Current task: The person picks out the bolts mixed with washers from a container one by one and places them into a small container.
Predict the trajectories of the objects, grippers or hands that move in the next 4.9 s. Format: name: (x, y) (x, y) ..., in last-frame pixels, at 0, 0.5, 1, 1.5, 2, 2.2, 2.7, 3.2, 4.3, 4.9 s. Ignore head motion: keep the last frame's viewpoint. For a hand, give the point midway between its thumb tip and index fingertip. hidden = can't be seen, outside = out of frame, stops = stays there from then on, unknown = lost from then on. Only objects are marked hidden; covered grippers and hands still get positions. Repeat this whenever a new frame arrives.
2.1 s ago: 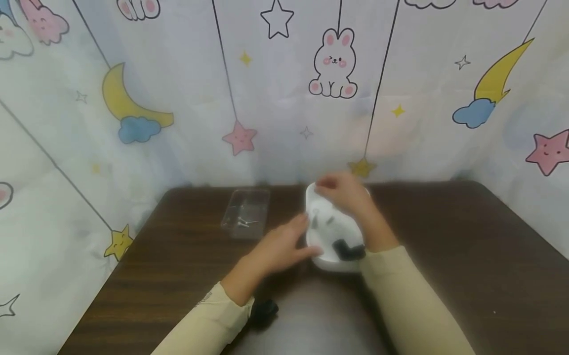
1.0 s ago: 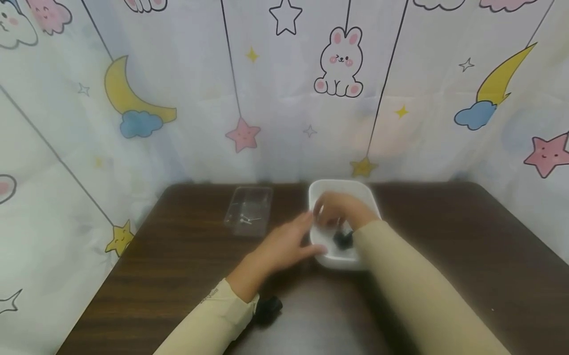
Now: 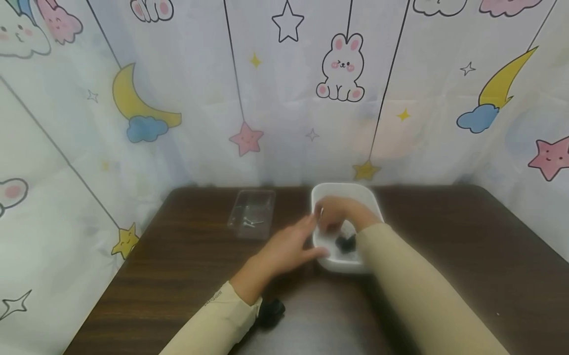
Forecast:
small silver bolt: (321, 212) (321, 205) (324, 200) (323, 201) (324, 195) (324, 195) (318, 193) (310, 192) (254, 210) (247, 220)
left hand: (327, 230) (327, 232) (327, 233) (327, 233) (326, 233) (327, 233) (305, 225) (256, 217) (239, 215) (239, 215)
right hand: (325, 226) (321, 217) (319, 213) (321, 214) (322, 204) (321, 202) (318, 197) (312, 191) (256, 215) (252, 227)

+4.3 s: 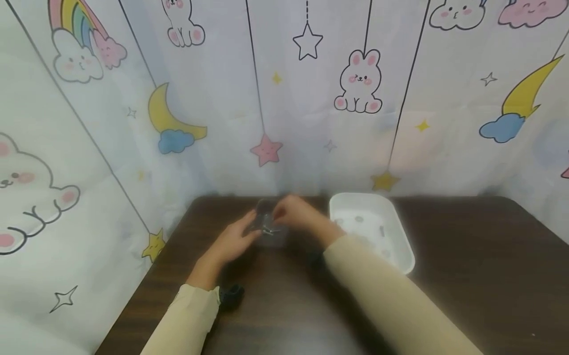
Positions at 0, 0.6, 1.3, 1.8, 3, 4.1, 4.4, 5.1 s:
small silver bolt: (274, 217) (266, 227) (267, 227) (267, 227) hidden hidden hidden hidden
left hand: (259, 222) (260, 222) (260, 222) (260, 221) (261, 222) (307, 226) (324, 233) unknown
right hand: (276, 223) (271, 234) (273, 235) (273, 236) (274, 225) (348, 203) (353, 211) (377, 224)

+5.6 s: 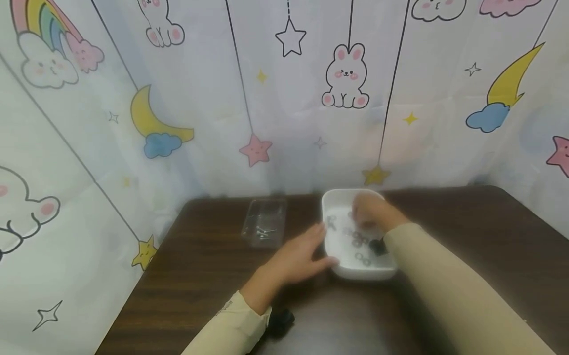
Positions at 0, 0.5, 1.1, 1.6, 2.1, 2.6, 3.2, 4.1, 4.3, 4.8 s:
small silver bolt: hidden (346, 212) (346, 216) (342, 217) (336, 214) (334, 211) (332, 204) (318, 196) (311, 197) (288, 204)
right hand: (365, 221) (349, 225) (351, 228) (346, 227) (340, 224) (332, 221) (331, 209) (319, 196) (312, 196) (289, 204)

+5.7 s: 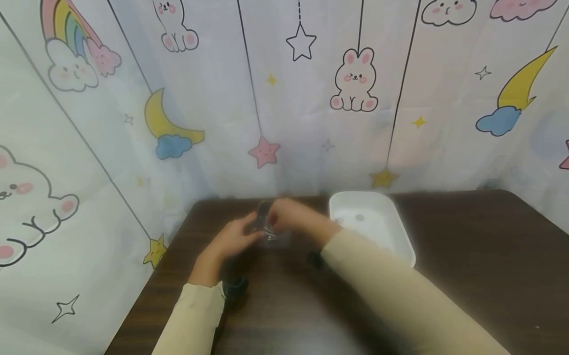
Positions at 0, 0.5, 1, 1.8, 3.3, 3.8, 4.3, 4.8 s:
left hand: (263, 221) (264, 221) (264, 221) (269, 212) (343, 245) stops
right hand: (274, 230) (273, 236) (272, 234) (327, 199) (349, 228) (350, 236) stops

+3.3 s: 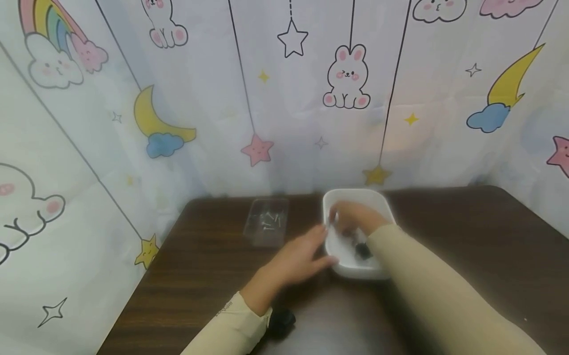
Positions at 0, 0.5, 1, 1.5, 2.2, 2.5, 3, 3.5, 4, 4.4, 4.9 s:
small silver bolt: hidden hidden hidden hidden (334, 219) (334, 215) (331, 209) (321, 200) (299, 200) (274, 210) (264, 225)
right hand: (342, 226) (343, 234) (343, 235) (341, 236) (336, 224) (336, 221) (332, 211) (322, 201) (300, 201) (276, 213) (265, 234)

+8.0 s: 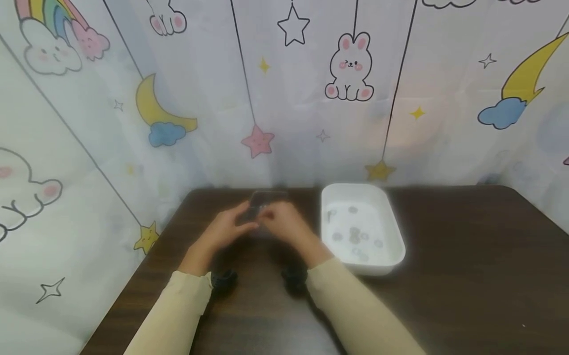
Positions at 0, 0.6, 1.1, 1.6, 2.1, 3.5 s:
right hand: (259, 221) (282, 184) (330, 180) (334, 200) (335, 213) (330, 204)

